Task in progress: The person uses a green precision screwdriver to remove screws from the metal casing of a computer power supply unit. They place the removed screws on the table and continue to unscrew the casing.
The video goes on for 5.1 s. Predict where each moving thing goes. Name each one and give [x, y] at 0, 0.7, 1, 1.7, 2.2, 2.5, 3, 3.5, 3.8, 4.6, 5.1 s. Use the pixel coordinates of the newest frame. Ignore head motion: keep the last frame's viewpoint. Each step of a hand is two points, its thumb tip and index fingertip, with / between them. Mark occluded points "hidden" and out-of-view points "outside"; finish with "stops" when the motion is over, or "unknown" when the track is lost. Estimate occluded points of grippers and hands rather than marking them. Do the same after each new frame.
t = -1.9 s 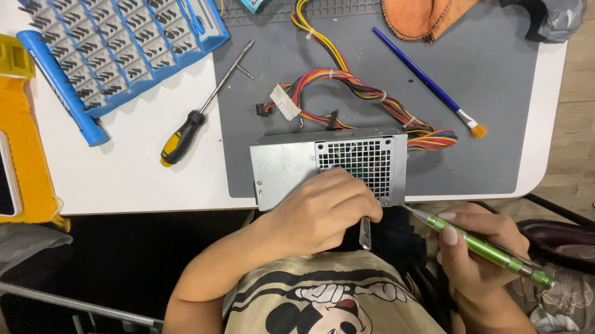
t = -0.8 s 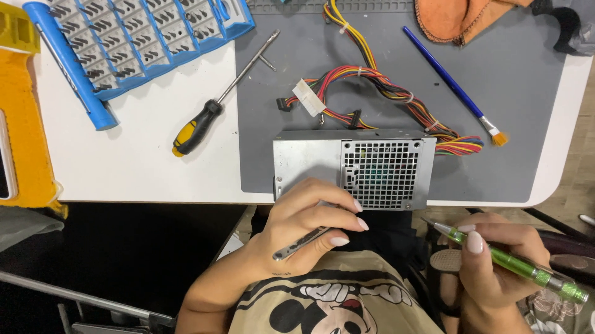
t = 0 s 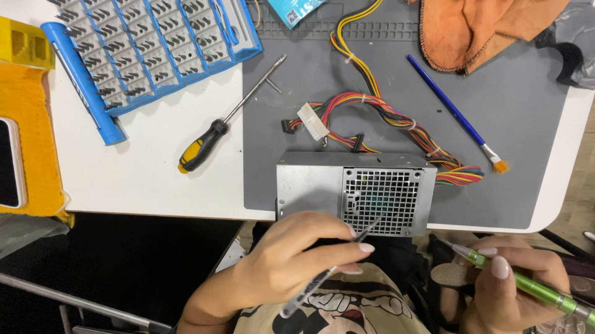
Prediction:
green precision screwdriver: [521, 282] [514, 241] [511, 238] [517, 259] [527, 276] [520, 280] [511, 269] [491, 277] [493, 291] [575, 272] outside
metal tweezers: [327, 271] [244, 163] [316, 232] [377, 231] [366, 254] [373, 245] [372, 216] [374, 211] [377, 210] [391, 207] [384, 209]
metal power supply unit with cables: [355, 195] [355, 195] [355, 195] [355, 195] [355, 195] [355, 195] [355, 195] [355, 195] [353, 186] [346, 187] [340, 189]
left hand: [358, 256]/[364, 244] [255, 156]/[267, 149] [335, 235]/[339, 222] [375, 250]/[379, 244] [393, 236]/[395, 221] [402, 235]/[398, 219] [392, 219]/[392, 207] [383, 210]/[386, 205] [379, 206]/[381, 204] [384, 217]/[382, 208] [377, 220]/[370, 210]
right hand: [498, 258]/[496, 261] [503, 218]/[487, 253] [497, 214]/[489, 230] [502, 237]/[493, 252] [510, 253]/[505, 264] [510, 260]/[507, 269] [509, 246]/[493, 260] [473, 257]/[471, 255] [452, 263]/[454, 251] [579, 267]/[564, 238] outside

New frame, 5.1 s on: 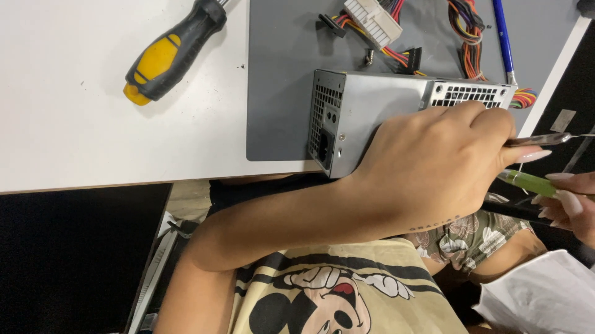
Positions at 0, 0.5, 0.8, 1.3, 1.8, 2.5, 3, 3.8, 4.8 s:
green precision screwdriver: [544, 187] [536, 190] [528, 190] [515, 189] [532, 198] [571, 209] [562, 203] [505, 185] hidden
metal tweezers: [532, 141] [541, 140] [535, 147] [535, 154] [528, 132] [586, 151] outside hidden hidden
metal power supply unit with cables: [404, 123] [410, 123] [409, 125] [407, 125] [405, 123] [437, 124] [454, 123] [426, 120] [403, 120]
left hand: [534, 155]/[483, 145] [555, 157]/[494, 142] [552, 162]/[484, 152] [545, 167]/[481, 155] [529, 146]/[487, 145] outside/[576, 186] outside/[562, 165] outside outside/[497, 153]
right hand: [567, 190]/[550, 176] [530, 203]/[521, 184] [521, 190]/[517, 186] [513, 189]/[507, 205] [514, 203]/[521, 188] [552, 222]/[539, 190] [554, 215]/[543, 187] [525, 204]/[516, 171] [509, 205]/[498, 202]

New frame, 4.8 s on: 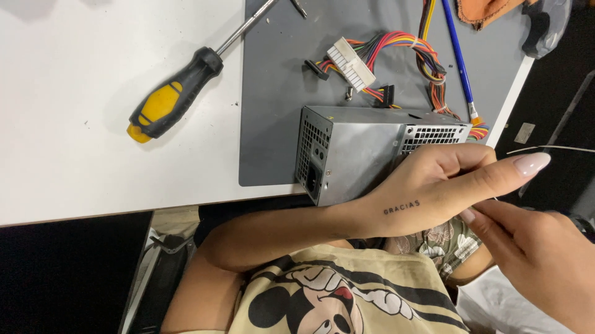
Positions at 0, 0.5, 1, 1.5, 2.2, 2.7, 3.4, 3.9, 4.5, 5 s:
green precision screwdriver: hidden hidden hidden hidden [486, 211] [469, 205] hidden hidden [494, 223] [471, 208]
metal power supply unit with cables: [378, 153] [367, 160] [360, 141] [363, 131] [411, 148] [401, 142] [384, 144] [382, 133] [375, 140] [383, 141]
left hand: [537, 163]/[451, 185] [521, 182]/[457, 214] [508, 159]/[444, 196] [513, 142]/[441, 178] [541, 151]/[465, 172] [534, 149]/[459, 171] [522, 164]/[484, 203] [523, 149]/[452, 174] [526, 148]/[454, 178] [520, 142]/[454, 177]
right hand: [472, 217]/[464, 214] [515, 233]/[496, 218] [481, 214]/[498, 226] [482, 205]/[494, 232] [489, 219]/[487, 196] [480, 216]/[479, 186] [477, 228]/[484, 196] [477, 218]/[497, 243] [475, 226]/[483, 219] [475, 214]/[484, 193]

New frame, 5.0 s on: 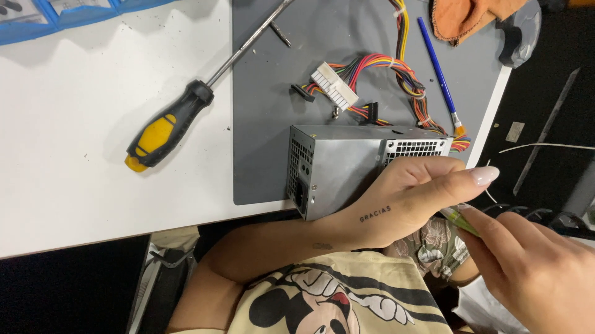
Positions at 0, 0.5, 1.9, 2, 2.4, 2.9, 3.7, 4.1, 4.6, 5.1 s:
green precision screwdriver: [459, 220] [451, 220] hidden hidden [460, 219] [474, 226] [451, 215] hidden hidden hidden
metal power supply unit with cables: [366, 170] [360, 161] [346, 142] [348, 145] [361, 165] [371, 184] [351, 167] [352, 165] [345, 158] [349, 157]
left hand: [488, 174]/[432, 203] [487, 171]/[424, 194] [472, 164]/[426, 201] [474, 166]/[430, 206] [493, 179]/[435, 208] [506, 191]/[437, 212] [482, 167]/[420, 189] [481, 171]/[428, 201] [476, 176]/[450, 219] [478, 177]/[422, 203]
right hand: [464, 225]/[471, 205] [491, 226]/[468, 209] [484, 241]/[502, 252] [486, 231]/[510, 259] [456, 214]/[456, 254] [477, 235]/[477, 216] [475, 228]/[466, 204] [480, 236]/[457, 210] [509, 261]/[487, 242] [469, 237]/[486, 256]

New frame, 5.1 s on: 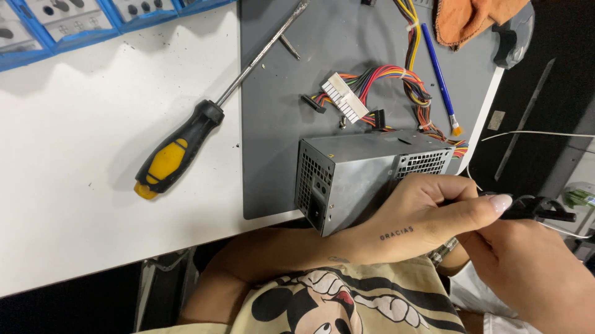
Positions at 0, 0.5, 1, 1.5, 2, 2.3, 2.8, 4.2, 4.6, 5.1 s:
green precision screwdriver: hidden [438, 207] [476, 220] [455, 197] [444, 187] [444, 187] [447, 186] [453, 164] [458, 150] [468, 173]
metal tweezers: hidden hidden hidden [416, 279] [372, 185] [370, 198] [362, 190] [338, 283] hidden hidden
metal power supply unit with cables: [372, 181] [408, 207] [495, 251] [453, 211] [424, 194] [424, 197] [419, 194] [450, 215] [450, 215] [440, 186]
left hand: [503, 201]/[445, 223] [510, 205]/[457, 222] [575, 268]/[491, 269] [451, 260]/[438, 250] [412, 214]/[453, 158] [414, 211]/[450, 176] [419, 214]/[448, 179] [399, 238]/[398, 239] [391, 164]/[372, 142] [389, 243]/[384, 172]
right hand: [470, 236]/[486, 253] [442, 205]/[456, 245] [485, 235]/[458, 224] [453, 201]/[438, 190] [448, 196]/[433, 182] [447, 195]/[434, 180] [451, 193]/[436, 180] [455, 172]/[444, 162] [460, 156]/[445, 157] [457, 169]/[459, 165]

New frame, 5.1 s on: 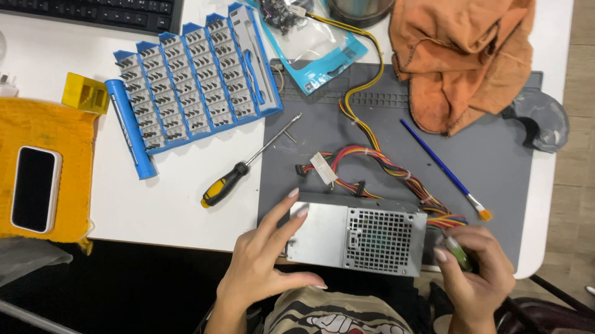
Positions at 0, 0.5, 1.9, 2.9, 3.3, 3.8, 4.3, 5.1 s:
green precision screwdriver: [457, 253] [418, 256] hidden [486, 263] [468, 224] [502, 220] [530, 289] [403, 314]
metal tweezers: hidden hidden [257, 164] [276, 152] [316, 223] [293, 213] [340, 286] [318, 329]
metal power supply unit with cables: [358, 236] [347, 209] [390, 277] [369, 236] [370, 234] [364, 236] stops
left hand: [327, 283]/[304, 211] [297, 184]/[292, 179] [311, 172]/[306, 183] [315, 176]/[313, 186] [343, 205]/[347, 203] [355, 227]/[352, 230] [374, 274]/[365, 273] outside
right hand: [440, 246]/[450, 245] [380, 250]/[415, 257] [461, 295]/[443, 265] [455, 249]/[479, 260] [443, 231]/[454, 208] [446, 219]/[475, 218] [504, 271]/[500, 264] outside

